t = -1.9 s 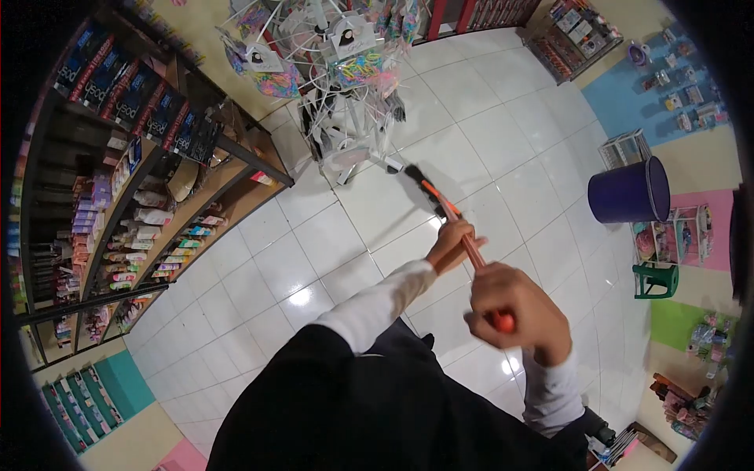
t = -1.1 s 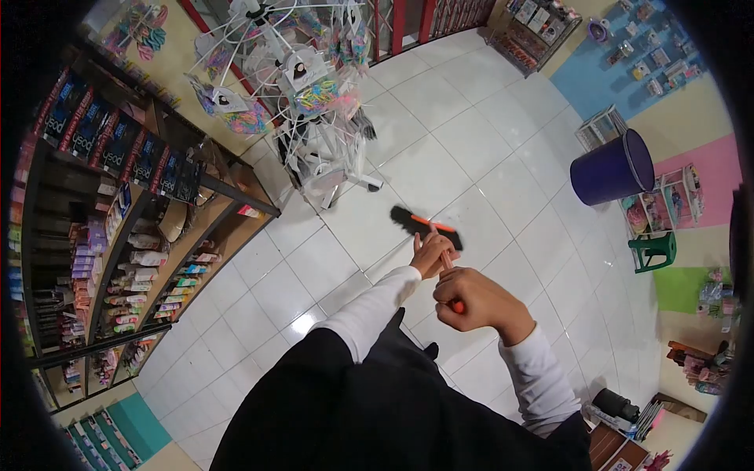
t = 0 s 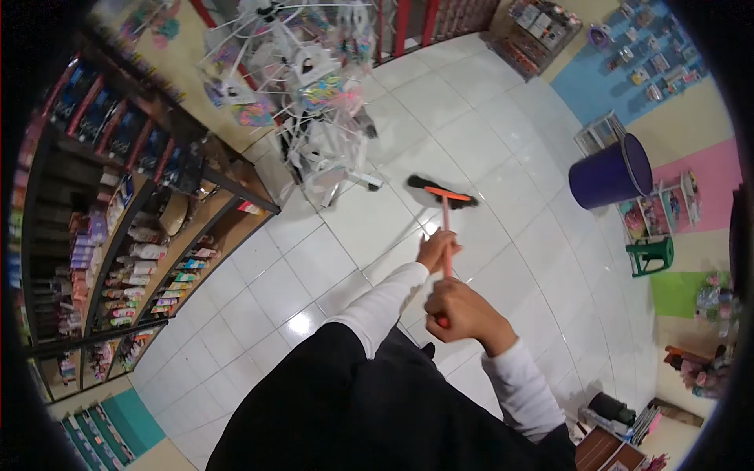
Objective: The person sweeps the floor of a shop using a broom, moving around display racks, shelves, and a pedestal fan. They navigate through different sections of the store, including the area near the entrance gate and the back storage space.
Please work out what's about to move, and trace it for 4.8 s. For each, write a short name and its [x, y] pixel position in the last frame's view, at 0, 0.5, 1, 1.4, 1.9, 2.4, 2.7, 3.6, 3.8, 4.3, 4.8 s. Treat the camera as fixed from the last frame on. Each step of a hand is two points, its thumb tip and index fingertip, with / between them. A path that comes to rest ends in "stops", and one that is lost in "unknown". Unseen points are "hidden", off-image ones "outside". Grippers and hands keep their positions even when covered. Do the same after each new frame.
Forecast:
orange broom with black bristles: [447, 230] [389, 289] [423, 236] [350, 305] [412, 261] [435, 293] [308, 300] [481, 284] [534, 339] [565, 442] outside
left hand: [460, 248]/[453, 246] [416, 291]/[405, 291] [450, 254]/[437, 252] [368, 307]/[352, 306] [424, 269]/[434, 267] [462, 306]/[449, 291] [328, 292]/[317, 301] [486, 281]/[481, 275] [519, 332]/[522, 323] [537, 431]/[539, 421] outside
right hand: [434, 318]/[448, 317] [383, 372]/[397, 369] [415, 351]/[428, 349] [385, 314]/[407, 324] [463, 274]/[465, 291] [505, 400]/[528, 382] [336, 314]/[345, 316] [485, 371]/[505, 370] [557, 439]/[575, 425] outside outside

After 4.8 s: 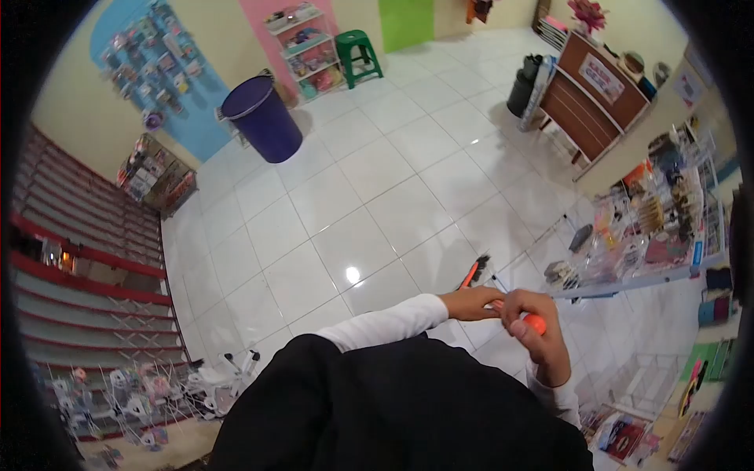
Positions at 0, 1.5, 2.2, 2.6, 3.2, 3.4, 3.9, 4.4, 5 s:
orange broom with black bristles: [495, 304] [480, 206] [563, 206] [549, 186] [504, 161] [561, 137] [519, 119] [451, 111] [530, 84]
left hand: [502, 319]/[507, 308] [489, 243]/[481, 236] [560, 233]/[558, 230] [547, 217]/[536, 212] [499, 187]/[490, 187] [567, 164]/[561, 163] [522, 148]/[518, 146] [448, 142]/[441, 142] [535, 111]/[527, 113]
right hand: [511, 323]/[516, 327] [580, 187]/[577, 220] [553, 194]/[559, 203] [575, 171]/[579, 177] [561, 146]/[554, 153] [625, 114]/[622, 128] [510, 97]/[518, 105] [470, 80]/[478, 89] [575, 66]/[575, 72]

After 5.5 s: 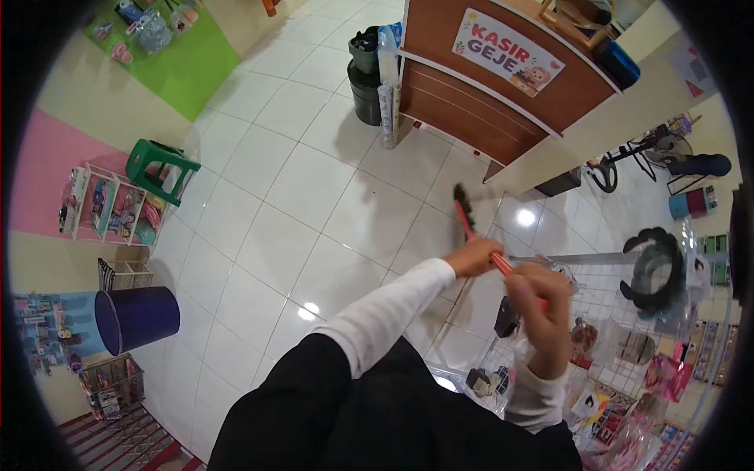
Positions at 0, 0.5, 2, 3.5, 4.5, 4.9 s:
orange broom with black bristles: [495, 257] [366, 230] [242, 288] [322, 128] [203, 198] [182, 292]
left hand: [502, 265]/[495, 260] [386, 238]/[375, 239] [276, 291]/[270, 298] [348, 148]/[337, 157] [247, 193]/[242, 203] [213, 289]/[211, 299]
right hand: [511, 285]/[521, 303] [356, 286]/[378, 281] [213, 289]/[231, 291] [329, 99]/[349, 101] [161, 204]/[167, 196] [155, 287]/[160, 282]

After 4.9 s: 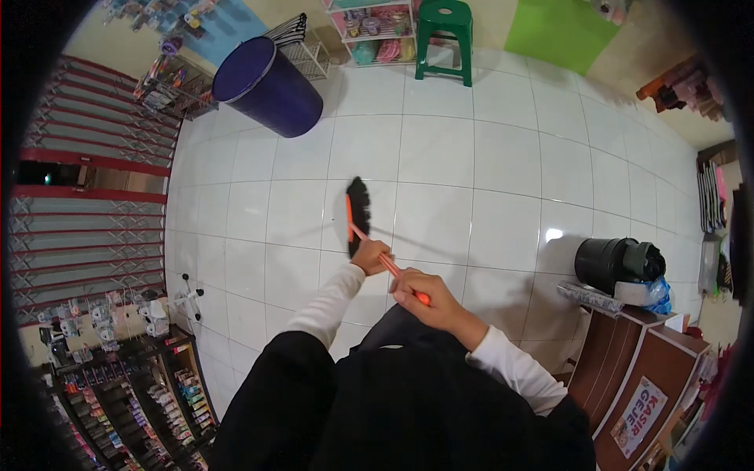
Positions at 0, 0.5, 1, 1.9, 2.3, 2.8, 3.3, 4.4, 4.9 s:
orange broom with black bristles: [384, 259] [538, 246] [646, 227] [407, 171] [338, 167] [257, 193] [184, 187] [149, 236] [116, 232]
left hand: [394, 259]/[381, 260] [533, 260]/[518, 255] [627, 247]/[625, 242] [443, 178]/[433, 178] [390, 172]/[382, 175] [298, 180]/[296, 188] [222, 178]/[221, 186] [170, 222]/[170, 223] [134, 216]/[137, 223]
right hand: [398, 295]/[410, 301] [652, 269]/[637, 290] [679, 226]/[678, 234] [501, 155]/[501, 172] [276, 176]/[292, 176] [253, 184]/[258, 178] [162, 149]/[165, 143] [120, 234]/[121, 227] [87, 220]/[88, 216]

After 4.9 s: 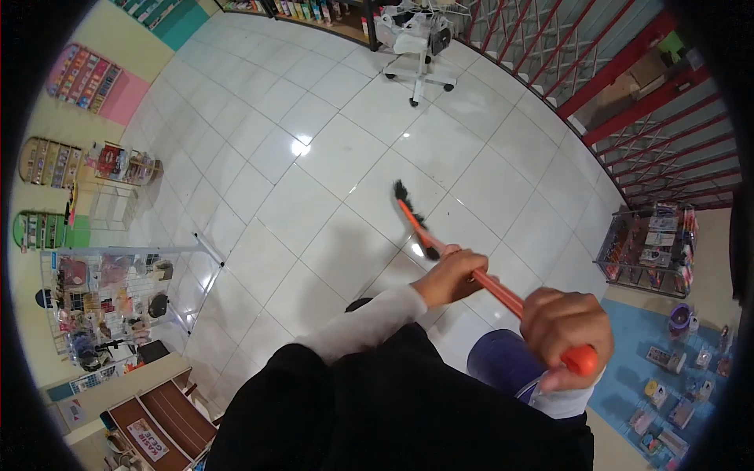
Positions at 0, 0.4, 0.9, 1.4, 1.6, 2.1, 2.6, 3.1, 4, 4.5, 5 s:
orange broom with black bristles: [479, 277] [364, 246] [484, 200] [407, 146] [354, 166] [491, 151] [555, 159] [538, 180] [530, 181] [560, 132] [484, 103]
left hand: [492, 283]/[476, 277] [377, 250]/[363, 252] [497, 223]/[488, 222] [419, 179]/[402, 182] [365, 180]/[354, 182] [500, 177]/[494, 174] [543, 196]/[529, 190] [528, 207]/[516, 203] [519, 206]/[506, 204] [548, 170]/[531, 163] [476, 136]/[471, 136]
right hand: [532, 382]/[555, 363] [410, 261]/[416, 261] [522, 201]/[532, 215] [501, 129]/[490, 134] [388, 174]/[392, 176] [527, 155]/[528, 161] [651, 180]/[648, 196] [587, 180]/[595, 186] [583, 190]/[590, 190] [638, 150]/[646, 158] [527, 92]/[528, 89]

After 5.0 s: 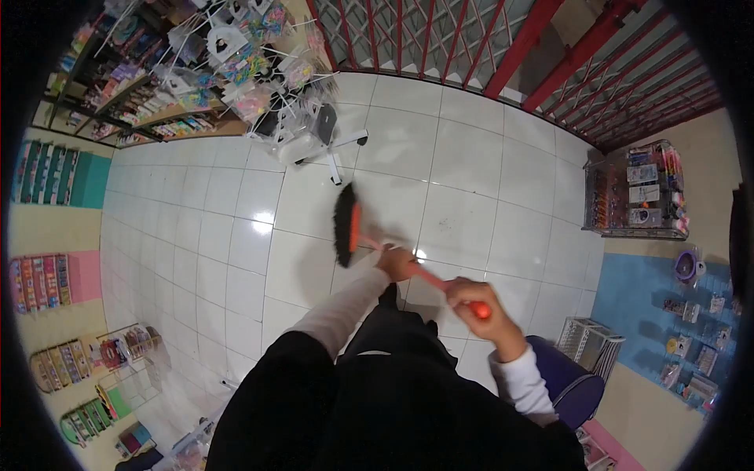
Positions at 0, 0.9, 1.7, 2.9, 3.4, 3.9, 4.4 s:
orange broom with black bristles: [410, 266] [422, 170] [517, 33] outside outside outside outside
left hand: [417, 270]/[411, 267] [431, 187]/[421, 191] [519, 83]/[508, 79] outside outside/[340, 0] [333, 16]/[325, 20] [341, 21]/[335, 24]
right hand: [456, 308]/[457, 306] [478, 174]/[480, 171] outside/[601, 9] outside outside outside outside

